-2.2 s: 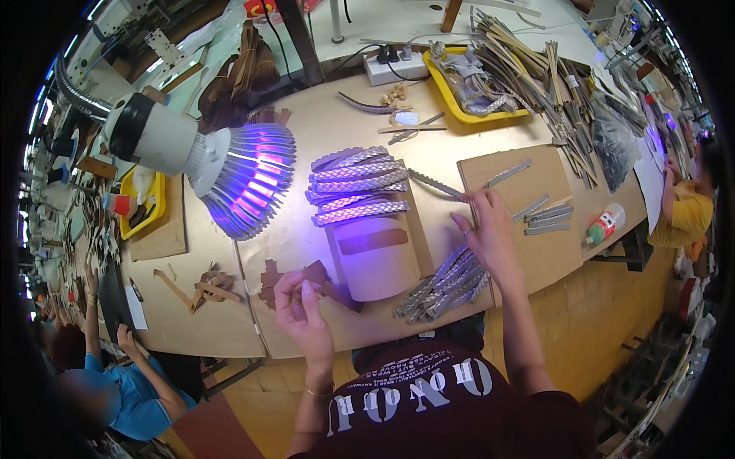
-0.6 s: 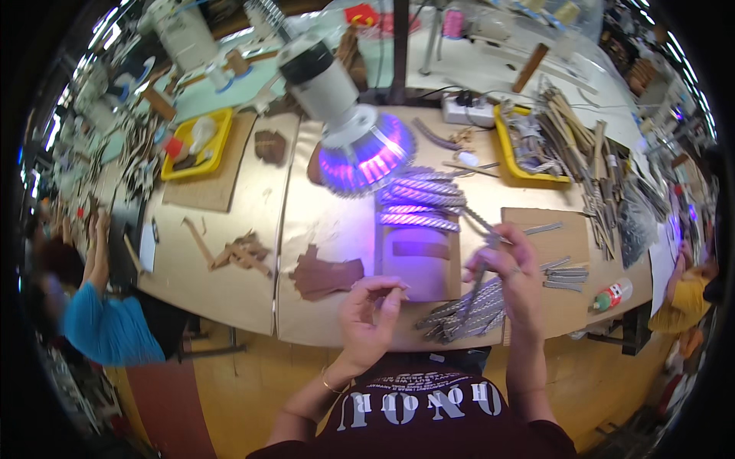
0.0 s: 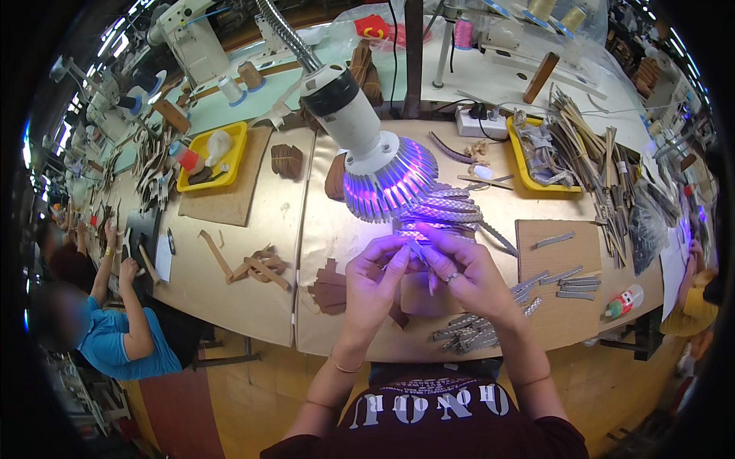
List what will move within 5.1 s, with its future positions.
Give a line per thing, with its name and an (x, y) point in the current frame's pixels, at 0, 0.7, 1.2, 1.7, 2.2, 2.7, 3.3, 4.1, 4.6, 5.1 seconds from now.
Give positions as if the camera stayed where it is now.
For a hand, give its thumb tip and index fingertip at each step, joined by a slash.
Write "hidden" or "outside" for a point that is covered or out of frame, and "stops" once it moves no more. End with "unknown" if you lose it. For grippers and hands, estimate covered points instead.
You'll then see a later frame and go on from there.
silver braided strip: (420, 257) (420, 257) (417, 266) (417, 269) (417, 271) (404, 282) (403, 268) (389, 255) (396, 259) (439, 269)
left hand: (404, 252)/(409, 237) (412, 266)/(421, 255) (410, 275)/(418, 258) (413, 278)/(422, 264) (415, 282)/(424, 267) (399, 254)/(419, 256) (371, 233)/(388, 221) (385, 257)/(385, 243) (389, 262)/(394, 252) (392, 262)/(400, 247)
right hand: (425, 256)/(416, 226) (427, 257)/(433, 241) (429, 265)/(436, 252) (433, 260)/(442, 252) (429, 260)/(437, 254) (431, 257)/(434, 238) (424, 262)/(407, 275) (436, 277)/(430, 261) (437, 266)/(433, 273) (466, 287)/(479, 244)

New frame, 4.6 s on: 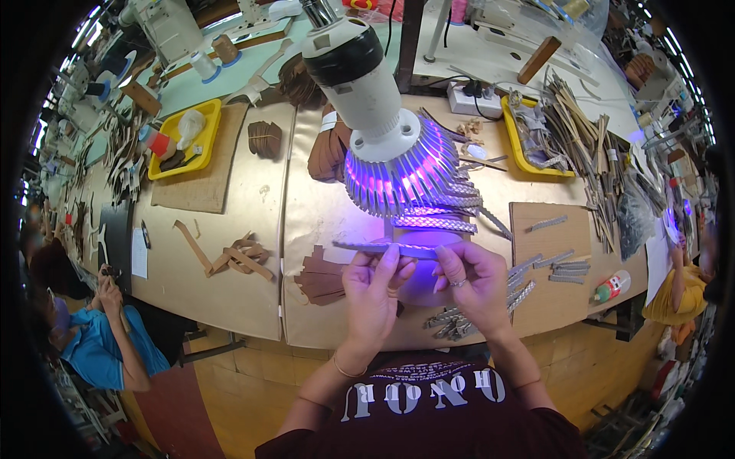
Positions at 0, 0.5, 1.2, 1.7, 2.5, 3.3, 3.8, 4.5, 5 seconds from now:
silver braided strip: (393, 248) (437, 256) (434, 256) (425, 259) (424, 255) (429, 255) (436, 255) (439, 256) (432, 257)
left hand: (386, 251)/(389, 239) (388, 250)/(394, 233) (419, 263)/(411, 247) (408, 264)/(397, 241) (404, 263)/(394, 240) (408, 270)/(402, 251) (417, 280)/(420, 262) stops
right hand: (438, 255)/(433, 262) (467, 275)/(482, 233) (446, 257)/(455, 256) (429, 260)/(440, 259) (426, 255)/(437, 253) (419, 254)/(428, 253) (450, 252)/(465, 254) (455, 250)/(474, 254) (446, 249)/(462, 255)

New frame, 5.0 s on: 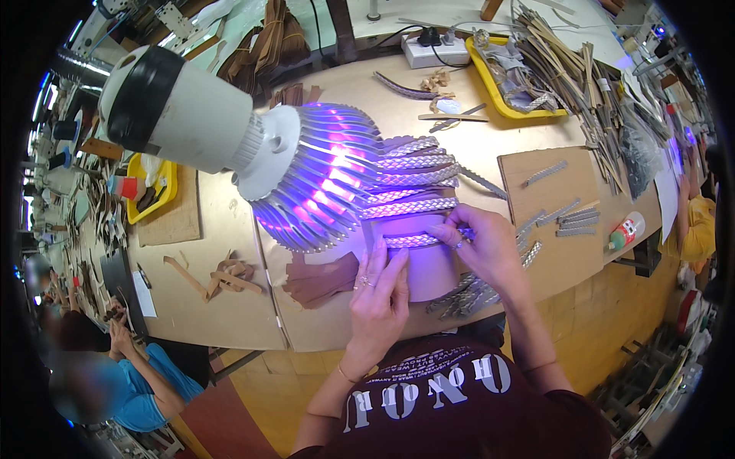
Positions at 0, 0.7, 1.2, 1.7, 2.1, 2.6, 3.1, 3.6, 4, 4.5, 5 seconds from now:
silver braided strip: (416, 240) (416, 238) (420, 239) (421, 244) (420, 243) (420, 241) (411, 244) (398, 241) (409, 231) (430, 201) (414, 203)
left hand: (402, 270)/(401, 250) (428, 279)/(417, 243) (430, 281)/(420, 247) (435, 283)/(420, 247) (430, 288)/(422, 249) (439, 283)/(427, 245) (444, 297)/(409, 256) (380, 296)/(330, 262) (364, 240)/(343, 216) (334, 277)/(327, 265) (375, 302)/(380, 282)
right hand: (429, 229)/(451, 230) (428, 230)/(447, 240) (438, 225)/(452, 238) (439, 231)/(449, 240) (419, 230)/(431, 231) (443, 226)/(454, 237) (440, 227)/(447, 234) (440, 221)/(442, 235) (453, 214)/(457, 229) (484, 186)/(492, 200) (474, 190)/(488, 197)

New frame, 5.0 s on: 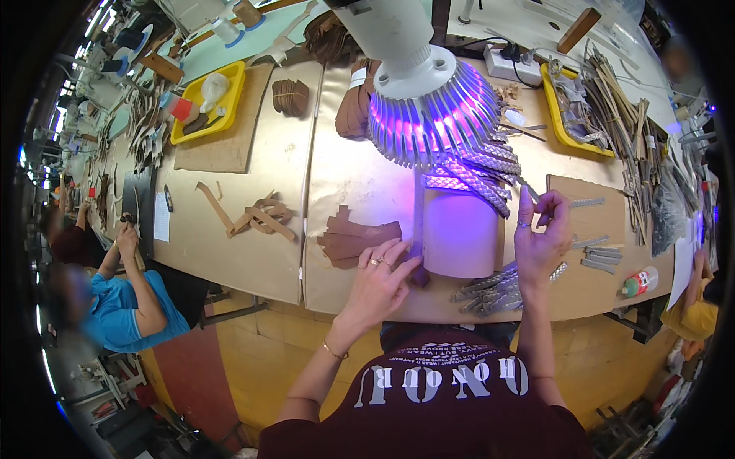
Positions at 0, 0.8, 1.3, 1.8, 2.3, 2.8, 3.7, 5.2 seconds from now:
brown leather strip: (417, 273) (456, 254) (460, 237) stops
silver braided strip: hidden hidden hidden hidden hidden (507, 283) (459, 235) (456, 241)
left hand: (403, 279)/(414, 260) (437, 264)/(445, 257) (423, 259)/(446, 242) (426, 284)/(442, 279) (452, 315)/(470, 308) (455, 308)/(459, 282) (395, 237)/(399, 228) (433, 245)/(422, 216)
right hand: (526, 193)/(537, 203) (479, 260)/(482, 261) (491, 234)/(503, 237) (545, 227)/(554, 223) (510, 272)/(510, 266) (510, 293)/(510, 272) (502, 260)/(498, 223) (464, 244)/(467, 236)

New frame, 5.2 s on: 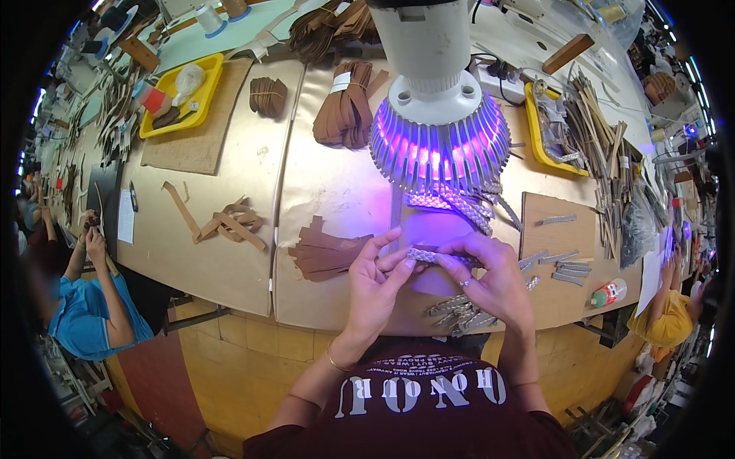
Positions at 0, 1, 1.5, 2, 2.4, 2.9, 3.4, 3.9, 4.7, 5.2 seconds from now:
silver braided strip: (434, 257) (437, 261) (442, 256) (453, 256) (449, 258) (438, 257) (444, 257) (443, 253) (434, 253) (425, 255)
left hand: (410, 260)/(398, 229) (402, 260)/(393, 236) (419, 277)/(416, 254) (432, 289)/(433, 261) (428, 289)/(426, 261) (425, 290)/(422, 261) (424, 288)/(426, 262) (421, 289)/(432, 261) (419, 287)/(432, 260) (414, 287)/(430, 260)
right hand: (443, 260)/(446, 253) (439, 261)/(446, 254) (434, 255)/(443, 247) (479, 252)/(502, 258) (482, 256)/(496, 269) (469, 257)/(477, 268) (477, 253)/(485, 269) (479, 251)/(496, 263) (464, 249)/(469, 261) (448, 249)/(455, 257)

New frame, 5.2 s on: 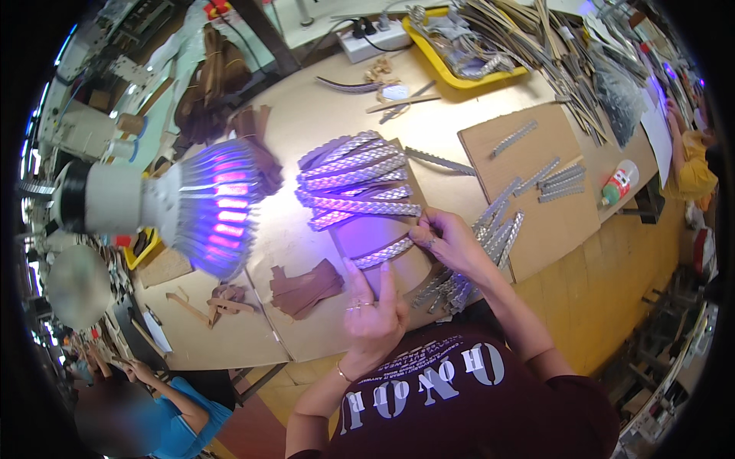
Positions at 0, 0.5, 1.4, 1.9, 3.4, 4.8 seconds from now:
silver braided strip: (384, 252) (364, 211) (366, 204) stops
brown leather strip: hidden hidden hidden (327, 283) (387, 247) (385, 256)
left hand: (385, 288)/(382, 260) (362, 296)/(339, 281) (333, 277)/(322, 268) (310, 274)/(311, 274) (404, 291)/(368, 258) (382, 302)/(375, 277)
right hand: (407, 233)/(421, 235) (417, 190)/(427, 199) (374, 329)/(380, 318) (358, 308)/(351, 291) (421, 236)/(417, 207) (481, 219)/(469, 186)

